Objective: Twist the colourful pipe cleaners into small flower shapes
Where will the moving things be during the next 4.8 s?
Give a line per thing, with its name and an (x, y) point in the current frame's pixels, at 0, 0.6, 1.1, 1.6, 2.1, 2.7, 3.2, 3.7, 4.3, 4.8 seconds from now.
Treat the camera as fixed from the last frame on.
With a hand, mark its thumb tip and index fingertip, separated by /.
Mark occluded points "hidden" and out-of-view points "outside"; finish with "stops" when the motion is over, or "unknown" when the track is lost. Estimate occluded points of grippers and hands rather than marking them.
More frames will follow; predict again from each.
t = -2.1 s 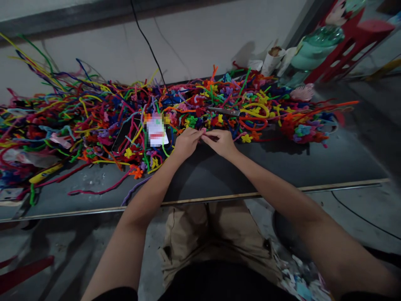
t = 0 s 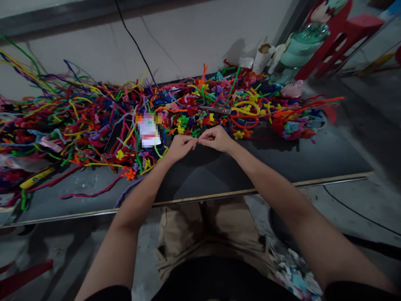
pink pipe cleaner: (197, 140) (200, 142) (196, 136) (192, 136) (199, 132) (194, 133) (192, 136) (193, 134) (196, 128) (199, 126)
left hand: (198, 138)/(192, 151) (196, 144)/(194, 146) (196, 134)/(193, 144) (193, 130)/(193, 137) (195, 135)/(196, 140) (195, 133)/(193, 140) (155, 124)/(134, 121) unknown
right hand: (196, 143)/(197, 145) (198, 143)/(201, 146) (197, 138)/(199, 144) (195, 139)/(190, 139) (201, 124)/(204, 129) (195, 134)/(192, 136) (193, 134)/(194, 137) (194, 134)/(193, 137) (197, 129)/(195, 133) (198, 128)/(197, 133)

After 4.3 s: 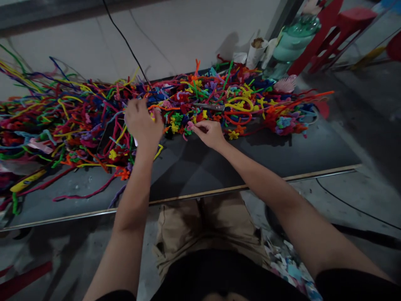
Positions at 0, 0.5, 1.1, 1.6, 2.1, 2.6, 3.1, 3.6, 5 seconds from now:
pink pipe cleaner: (190, 126) (192, 124) (190, 126) (191, 124) (196, 143) (188, 131) (189, 134) (190, 137) (193, 130)
left hand: (159, 112)/(152, 106) (192, 127)/(193, 125) (191, 126)/(190, 128) (189, 126)/(192, 122) (187, 141)/(195, 141) (186, 130)/(189, 134) (187, 132)/(188, 137) (191, 131)/(192, 136) (192, 132)/(190, 135)
right hand: (190, 127)/(189, 131) (190, 125)/(191, 131) (189, 129)/(190, 130) (190, 126)/(191, 129) (194, 145)/(197, 146) (191, 133)/(189, 135) (191, 134)/(191, 139) (191, 137)/(191, 139) (191, 123)/(191, 128)

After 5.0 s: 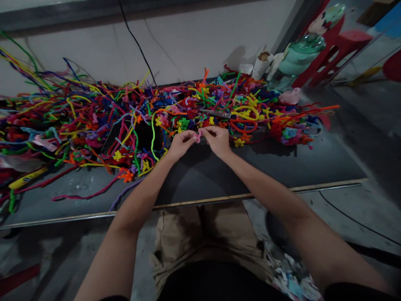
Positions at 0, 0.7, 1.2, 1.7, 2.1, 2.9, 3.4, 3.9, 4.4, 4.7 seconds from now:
pink pipe cleaner: (199, 135) (190, 135) (191, 134) (192, 136) (189, 136) (189, 133) (195, 138) (196, 136) (197, 134) (195, 132)
scissors with yellow and orange handles: (230, 116) (231, 115) (230, 114) (221, 128) (213, 143) (230, 116) (236, 119) stops
left hand: (200, 137)/(196, 139) (193, 129)/(189, 135) (191, 129)/(188, 134) (193, 128)/(189, 138) (193, 128)/(189, 140) (188, 127)/(186, 132) (199, 138)/(196, 141) (199, 136)/(196, 140) (198, 138)/(196, 134) (197, 134)/(194, 133)
right hand: (199, 128)/(197, 133) (227, 124)/(225, 123) (243, 120)/(241, 112) unknown

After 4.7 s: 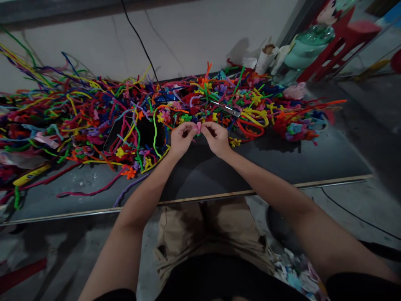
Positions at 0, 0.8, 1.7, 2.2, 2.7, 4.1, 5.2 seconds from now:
pink pipe cleaner: (199, 128) (199, 138) (203, 140) (206, 145) (204, 137) (199, 130) (198, 130)
left hand: (200, 130)/(197, 129) (202, 135)/(198, 142) (199, 138)/(202, 137) (199, 145)/(201, 146) (201, 138)/(199, 146) (200, 129)/(198, 133) (199, 128)/(198, 132)
right hand: (201, 128)/(197, 129) (196, 141)/(198, 141) (203, 140)/(204, 145) (205, 147)/(206, 150) (204, 141)/(204, 141) (198, 131)/(198, 133) (207, 125)/(203, 125)

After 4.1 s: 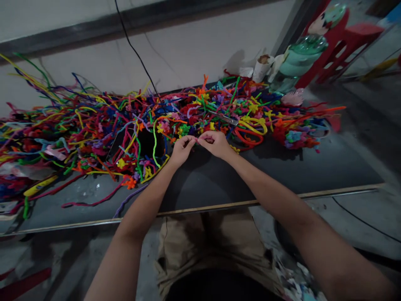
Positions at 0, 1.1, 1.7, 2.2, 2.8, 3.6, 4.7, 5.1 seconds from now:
left hand: (197, 139)/(196, 143) (197, 138)/(196, 142) (198, 140)/(196, 142) (197, 138)/(196, 140) (200, 144)/(197, 151) (196, 137)/(195, 144) (197, 145)/(193, 150) (194, 144)/(197, 145)
right hand: (196, 141)/(196, 143) (205, 135)/(201, 135) (199, 140)/(196, 143) (197, 140)/(197, 143) (197, 148)/(199, 151) (196, 139)/(201, 144) (194, 145)/(197, 148) (197, 144)/(200, 147)

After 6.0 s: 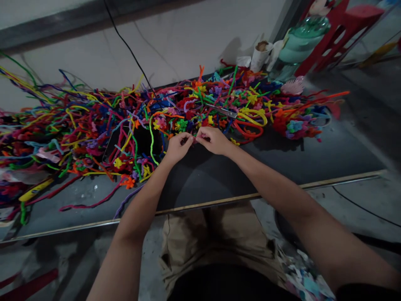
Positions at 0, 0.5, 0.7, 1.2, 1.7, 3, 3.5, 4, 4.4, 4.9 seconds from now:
left hand: (194, 138)/(192, 143) (195, 136)/(195, 140) (195, 141)/(197, 137) (192, 135)/(193, 136) (198, 138)/(198, 140) (196, 136)/(195, 135) (194, 135)/(193, 140) stops
right hand: (195, 140)/(198, 142) (195, 137)/(198, 140) (196, 138)/(196, 141) (193, 139)/(192, 145) (203, 129)/(199, 132) (198, 133)/(196, 139) (196, 136)/(193, 137) (195, 135)/(194, 139) (198, 136)/(197, 138) (195, 139)/(198, 143)

